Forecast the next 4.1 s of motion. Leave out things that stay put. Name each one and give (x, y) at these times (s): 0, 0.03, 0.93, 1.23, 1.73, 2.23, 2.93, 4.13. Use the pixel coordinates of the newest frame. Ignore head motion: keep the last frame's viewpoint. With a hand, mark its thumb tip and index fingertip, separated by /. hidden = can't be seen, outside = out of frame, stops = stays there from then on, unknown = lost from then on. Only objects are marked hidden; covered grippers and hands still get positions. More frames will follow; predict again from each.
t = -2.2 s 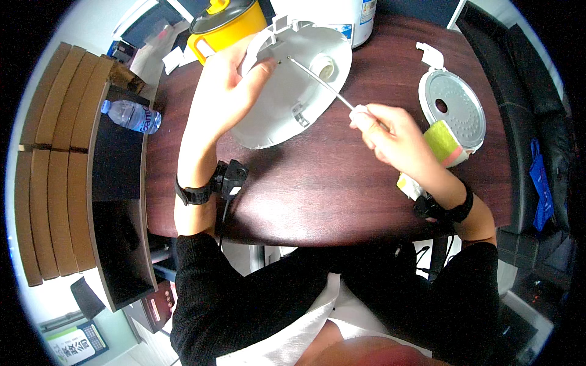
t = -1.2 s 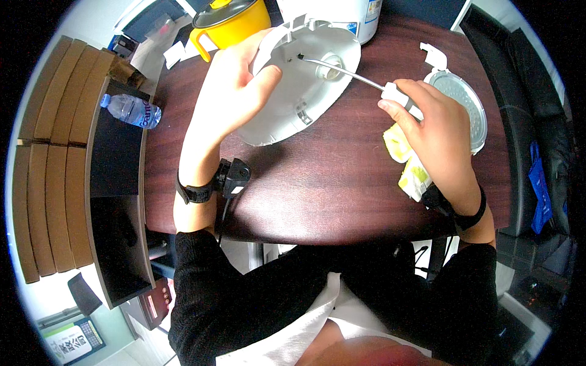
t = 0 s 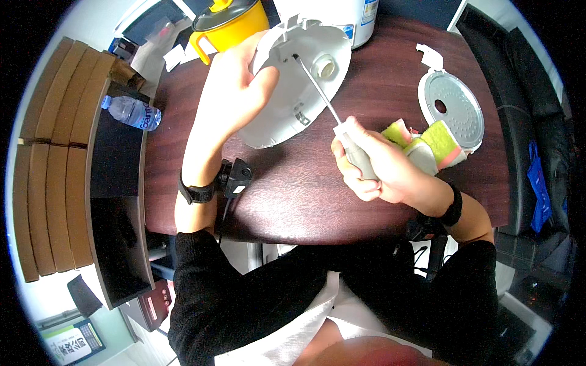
screwdriver with grey and white handle: (339, 124) (338, 123) (364, 99) (363, 100) (363, 101) (365, 97) (366, 94) (341, 118)
right hand: (349, 120)/(341, 155) (349, 119)/(341, 155) (363, 110)/(381, 118) (363, 108)/(376, 117) (363, 113)/(379, 115) (364, 110)/(382, 104) (365, 109)/(382, 98) (345, 116)/(349, 149)

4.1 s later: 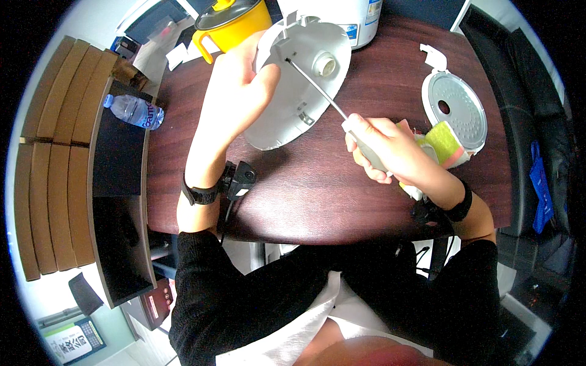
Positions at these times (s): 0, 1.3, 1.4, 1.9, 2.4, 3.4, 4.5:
white plastic rice cooker lid: (297, 84) (299, 82) (299, 82) (309, 76) (349, 34) (266, 58) (256, 80)
screwdriver with grey and white handle: (345, 118) (410, 57) (394, 46) (385, 27) (433, 30) (371, 130) (329, 82)
left hand: (270, 67)/(278, 39) (283, 66)/(270, 40) (281, 66)/(268, 33) (293, 69)/(284, 33) (296, 72)/(298, 39) (211, 37)/(226, 36) (228, 56)/(235, 42)
right hand: (349, 116)/(353, 149) (384, 74)/(399, 85) (371, 61)/(378, 64) (362, 36)/(367, 30) (412, 24)/(414, 30) (375, 147)/(371, 149) (338, 96)/(343, 85)

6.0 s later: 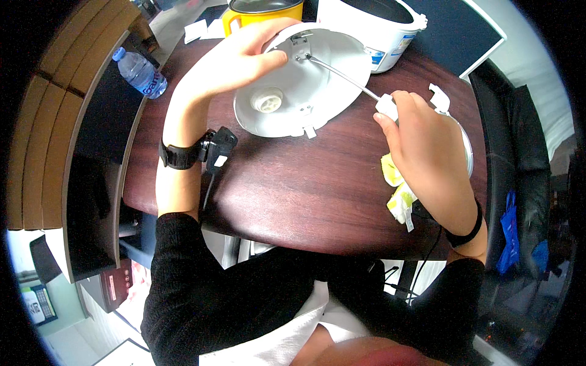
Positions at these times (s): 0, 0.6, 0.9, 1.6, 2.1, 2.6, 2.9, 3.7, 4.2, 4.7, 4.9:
white plastic rice cooker lid: (302, 80) (310, 81) (311, 82) stops
screwdriver with grey and white handle: (379, 100) (383, 105) (375, 114) (381, 113) (361, 122) (378, 118) (361, 123) (362, 121) (351, 123) (344, 128) (347, 128)
left hand: (282, 62)/(302, 26) (293, 57)/(311, 23) (295, 58)/(313, 25) (305, 54)/(313, 31) (298, 53)/(310, 29) (297, 56)/(312, 33) (291, 51)/(308, 29) (291, 49)/(310, 35) (294, 53)/(307, 30) (287, 55)/(310, 35) (288, 54)/(309, 33)
right hand: (384, 118)/(400, 110) (390, 124)/(402, 118) (375, 128)/(374, 133) (383, 124)/(393, 125) (373, 124)/(350, 140) (376, 129)/(389, 133) (375, 124)/(349, 143) (373, 121)/(354, 143) (355, 130)/(344, 143) (357, 125)/(330, 153) (362, 126)/(332, 149)

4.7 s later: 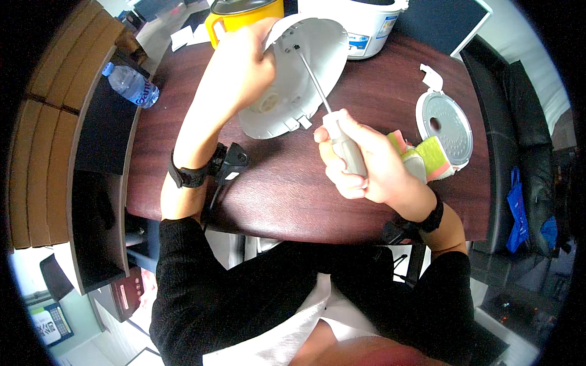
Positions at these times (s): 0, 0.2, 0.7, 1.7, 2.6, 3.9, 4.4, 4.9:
screwdriver with grey and white handle: (331, 114) (334, 113) (349, 100) (382, 68) (351, 98) (363, 89) (371, 92) (364, 98)
right hand: (344, 110)/(319, 140) (349, 110)/(320, 137) (348, 108)/(357, 121) (387, 86)/(400, 66) (351, 106)/(351, 124) (368, 104)/(379, 95) (375, 106)/(388, 97) (367, 109)/(377, 104)

